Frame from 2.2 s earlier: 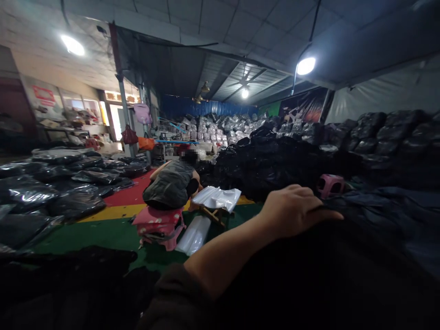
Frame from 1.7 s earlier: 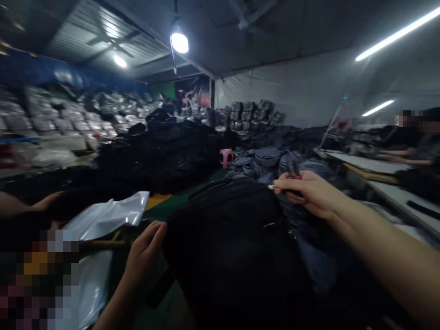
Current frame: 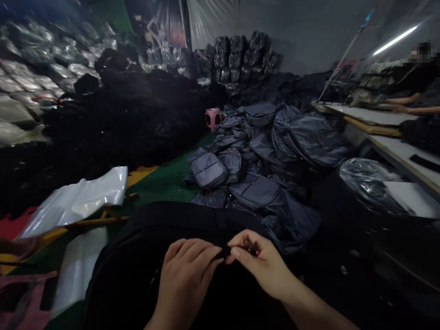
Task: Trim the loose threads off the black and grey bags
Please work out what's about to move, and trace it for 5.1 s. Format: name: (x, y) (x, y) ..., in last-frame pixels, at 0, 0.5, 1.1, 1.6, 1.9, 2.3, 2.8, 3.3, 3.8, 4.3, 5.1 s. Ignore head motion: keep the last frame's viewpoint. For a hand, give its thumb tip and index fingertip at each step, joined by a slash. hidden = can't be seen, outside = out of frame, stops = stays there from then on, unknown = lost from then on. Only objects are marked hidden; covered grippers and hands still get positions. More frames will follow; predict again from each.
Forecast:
small thread snips: (250, 248) (257, 240) (252, 236) (237, 262) (240, 256) (261, 240) (235, 277) (242, 263) (244, 258) (239, 263) (239, 265)
left hand: (214, 257)/(222, 252) (218, 250)/(223, 239) (215, 253)/(220, 243) (213, 266)/(216, 257) (216, 263)/(222, 259) (214, 260)/(216, 262) (213, 262)/(212, 264) (212, 270)/(221, 259) (213, 268)/(223, 258) (217, 268)/(227, 261) (216, 269)/(227, 264)
right hand: (234, 248)/(231, 248) (249, 242)/(248, 235) (242, 244)/(243, 232) (228, 264)/(225, 258) (227, 257)/(225, 259) (247, 235)/(248, 239) (218, 291)/(223, 282) (229, 266)/(228, 264) (239, 269)/(239, 250) (237, 265)/(238, 264) (237, 266)/(239, 265)

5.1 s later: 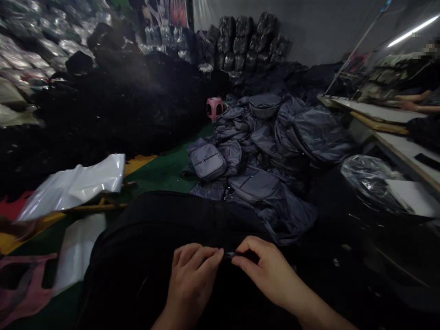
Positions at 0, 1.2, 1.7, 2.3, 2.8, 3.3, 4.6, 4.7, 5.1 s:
black backpack: (179, 262) (179, 264) (180, 253) (170, 265) (162, 270) (158, 274) (155, 278) (154, 274) (156, 284)
small thread snips: (239, 256) (270, 231) (285, 234) (261, 270) (258, 278) (255, 281) (237, 271) (238, 281) (241, 309)
left hand: (215, 260)/(226, 255) (208, 256)/(215, 241) unknown
right hand: (236, 258)/(238, 257) (259, 228)/(257, 223) (272, 231)/(269, 227) (254, 265)/(244, 259) (254, 270)/(240, 265) (250, 272)/(235, 267) (234, 297)/(230, 267) (237, 298)/(229, 275) (243, 288)/(230, 291)

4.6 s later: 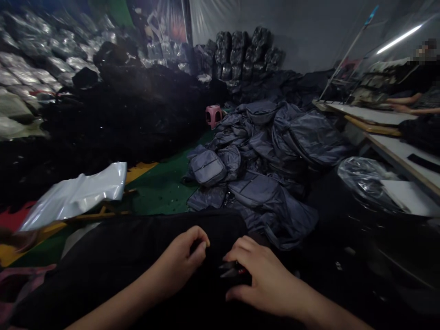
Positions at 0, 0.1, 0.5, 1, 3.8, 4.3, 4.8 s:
black backpack: (155, 277) (154, 274) (156, 284) (168, 287) (194, 228) (179, 228) (183, 243)
small thread snips: (232, 270) (233, 280) (237, 307) (246, 323) (262, 205) (253, 218) (258, 206)
left hand: (204, 242)/(206, 245) (185, 223)/(186, 222) (177, 197)/(178, 188) (231, 219)/(229, 219) unknown
right hand: (230, 295)/(226, 266) (233, 296)/(225, 274) (239, 287)/(226, 290) (241, 295)/(236, 301) (249, 195)/(259, 218) (237, 227)/(241, 231) (248, 193)/(248, 202)

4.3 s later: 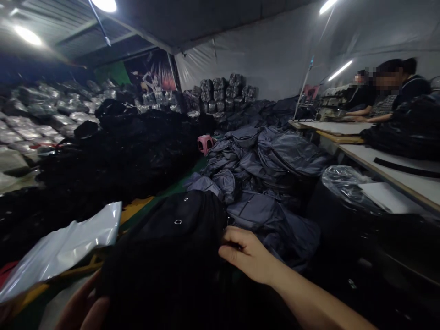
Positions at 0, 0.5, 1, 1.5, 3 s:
black backpack: (168, 261) (174, 277) (166, 286) (197, 293) (226, 290)
small thread snips: (232, 242) (239, 230) (218, 282) (234, 243) (268, 235)
right hand: (218, 252)/(224, 256) (228, 219)/(231, 228) (206, 304)/(214, 301) (223, 240)/(227, 258) (260, 231)/(259, 231)

